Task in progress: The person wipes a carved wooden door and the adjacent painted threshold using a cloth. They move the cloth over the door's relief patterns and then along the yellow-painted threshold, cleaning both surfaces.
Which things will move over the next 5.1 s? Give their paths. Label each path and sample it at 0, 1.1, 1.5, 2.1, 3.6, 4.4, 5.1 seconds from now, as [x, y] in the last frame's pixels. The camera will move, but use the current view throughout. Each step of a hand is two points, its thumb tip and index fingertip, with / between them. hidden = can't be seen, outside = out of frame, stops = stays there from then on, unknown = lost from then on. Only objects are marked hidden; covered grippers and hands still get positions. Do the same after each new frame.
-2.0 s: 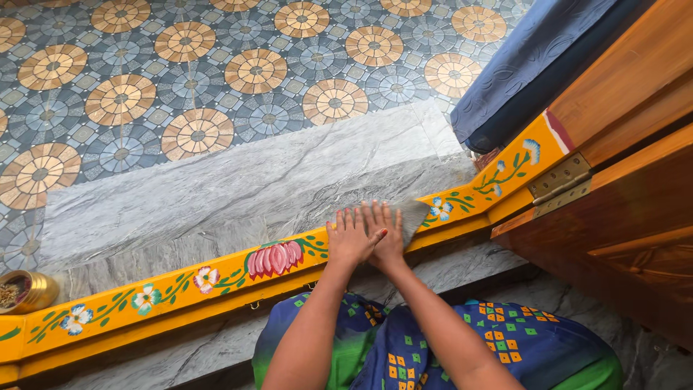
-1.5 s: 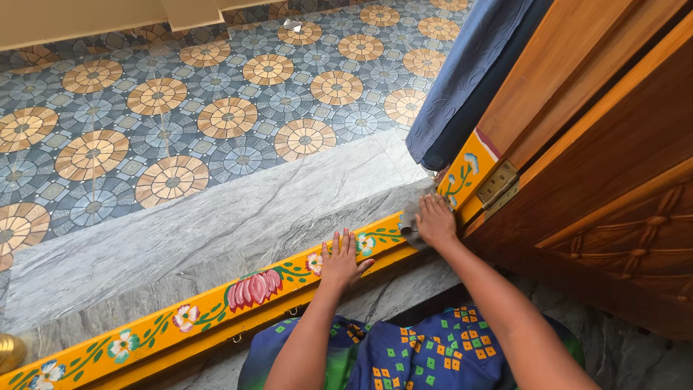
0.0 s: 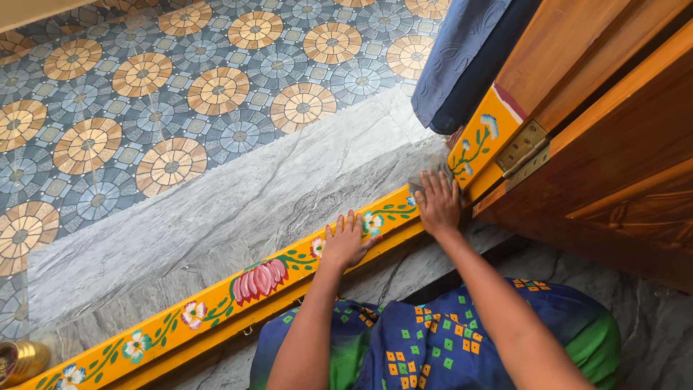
grey cleaning cloth: [431, 184] [410, 214] [417, 212] [386, 234] [382, 232] [341, 258] [424, 210]
left hand: [379, 237]/[357, 213] [380, 299]/[365, 302] [331, 306]/[331, 321] [250, 329]/[239, 316] [379, 233]/[349, 209] [378, 232]/[343, 214] [384, 235]/[346, 217]
right hand: [417, 193]/[423, 172] [430, 225]/[434, 205] [428, 223]/[430, 201] [379, 233]/[380, 204] [347, 242]/[339, 216] [337, 271]/[324, 244] [411, 222]/[403, 195]

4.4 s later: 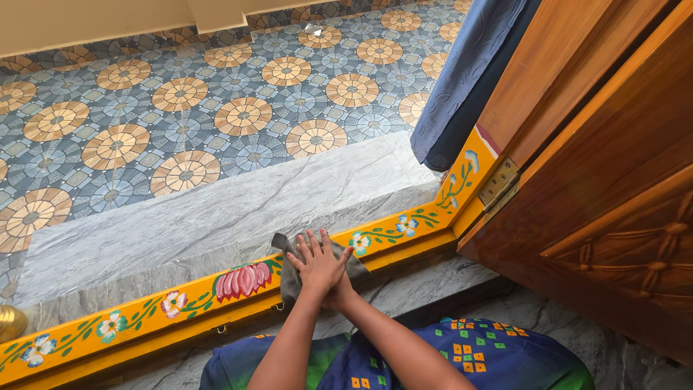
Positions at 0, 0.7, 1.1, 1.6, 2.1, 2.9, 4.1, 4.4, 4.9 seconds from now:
grey cleaning cloth: [312, 269] [397, 234] [291, 277] [372, 241] [377, 236] [354, 250] [346, 247] [366, 242] [222, 288]
left hand: [351, 249]/[322, 230] [357, 254]/[325, 234] [354, 243]/[321, 222] [361, 252]/[333, 226] [361, 252]/[334, 229] [354, 247]/[333, 222] [372, 241]/[361, 218] [392, 254]/[396, 226] [242, 302]/[244, 264]
right hand: [306, 281]/[298, 253] [384, 244]/[379, 218] [282, 288]/[270, 263] [339, 245]/[335, 223] [366, 236]/[367, 214] [401, 235]/[406, 213] stops

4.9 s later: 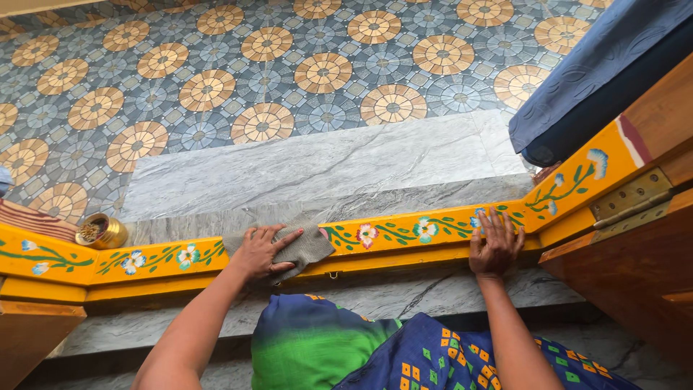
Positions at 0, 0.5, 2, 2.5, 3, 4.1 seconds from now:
grey cleaning cloth: [278, 249] [457, 228] [381, 235] [390, 234] [405, 235] [427, 232]
left hand: [295, 266]/[301, 230] [461, 237]/[467, 214] [398, 250]/[402, 220] [402, 250]/[406, 220] [416, 253]/[423, 225] [435, 238]/[444, 211]
right hand: [475, 230]/[479, 212] [456, 220]/[454, 208] unknown

